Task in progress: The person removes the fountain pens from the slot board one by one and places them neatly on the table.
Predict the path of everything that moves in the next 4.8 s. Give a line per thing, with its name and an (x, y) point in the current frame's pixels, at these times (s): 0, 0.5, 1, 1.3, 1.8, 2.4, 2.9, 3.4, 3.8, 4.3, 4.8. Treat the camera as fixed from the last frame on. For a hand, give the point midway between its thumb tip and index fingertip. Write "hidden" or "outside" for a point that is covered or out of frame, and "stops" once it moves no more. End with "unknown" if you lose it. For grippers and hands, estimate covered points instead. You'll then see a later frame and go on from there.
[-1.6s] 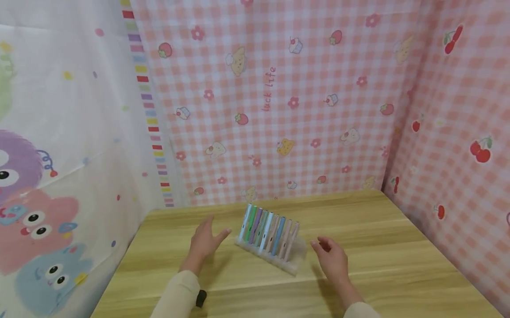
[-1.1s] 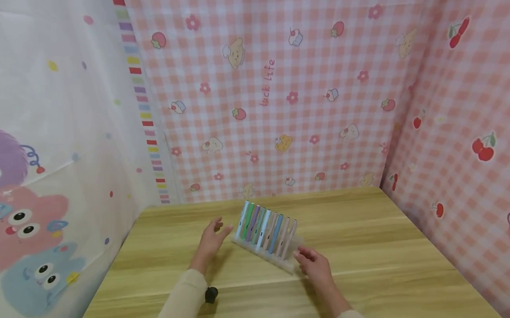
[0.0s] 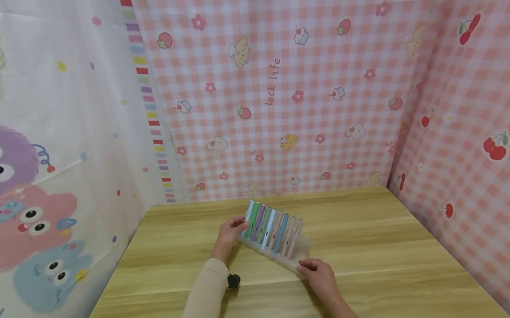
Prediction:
pale blue fountain pen: (247, 218) (247, 218) (245, 215) (231, 206) (215, 213) (208, 222) (210, 226) (212, 228) (213, 230) (213, 240) (217, 239)
left hand: (246, 218) (247, 218) (245, 213) (233, 206) (217, 213) (209, 223) (209, 228) (214, 227) (215, 229) (215, 236) (216, 239)

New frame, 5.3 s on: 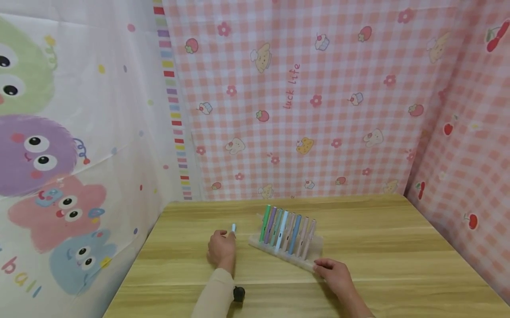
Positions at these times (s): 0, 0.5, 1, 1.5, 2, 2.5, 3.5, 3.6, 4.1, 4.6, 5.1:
bright green fountain pen: (265, 223) (265, 223) (265, 223) (265, 224) (265, 223) (254, 213) (225, 234) (225, 236) (225, 240) (227, 241) (230, 242)
left hand: (230, 229) (248, 218) (258, 222) (263, 222) (264, 222) (252, 210) (224, 230) (224, 232) (224, 235) stops

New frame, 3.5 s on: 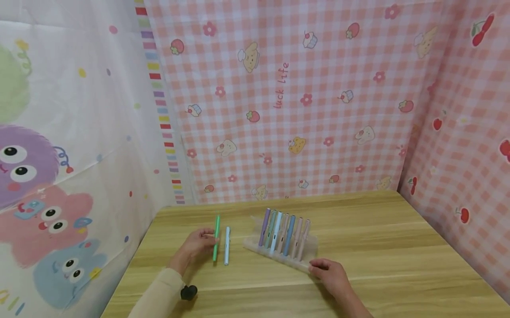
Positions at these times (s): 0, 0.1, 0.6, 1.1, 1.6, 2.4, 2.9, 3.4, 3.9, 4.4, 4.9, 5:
left hand: (218, 234) (218, 235) (218, 239) (220, 239) (221, 239) (222, 235) (218, 232) (233, 225) (249, 225) (258, 226) stops

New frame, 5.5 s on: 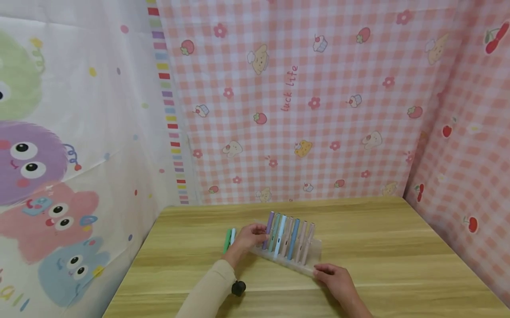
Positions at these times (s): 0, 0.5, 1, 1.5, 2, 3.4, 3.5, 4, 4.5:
purple fountain pen: (269, 230) (267, 228) (247, 211) (223, 212) (214, 221) (217, 243) (217, 244) (219, 247) (220, 248)
left hand: (267, 230) (266, 227) (248, 210) (225, 211) (215, 219) (218, 242) stops

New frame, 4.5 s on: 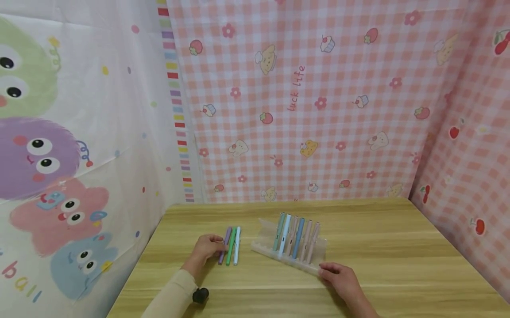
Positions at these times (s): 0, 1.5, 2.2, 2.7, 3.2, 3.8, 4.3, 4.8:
gray-green fountain pen: (279, 231) (279, 231) (279, 231) (279, 232) (279, 232) (273, 222) (250, 207) (229, 205)
left hand: (225, 240) (254, 223) (271, 227) (276, 229) (278, 230) (272, 218) (249, 203) (230, 203)

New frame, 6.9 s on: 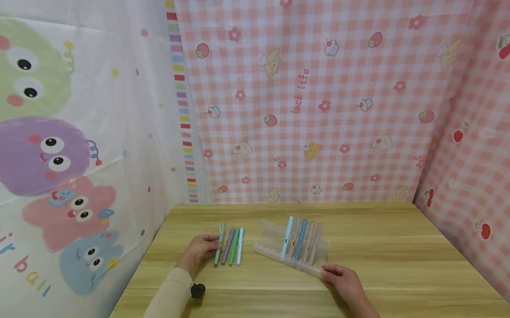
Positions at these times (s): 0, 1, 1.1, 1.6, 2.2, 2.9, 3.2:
left hand: (221, 239) (223, 240) (223, 240) (222, 239) (224, 233) (250, 227) (264, 227)

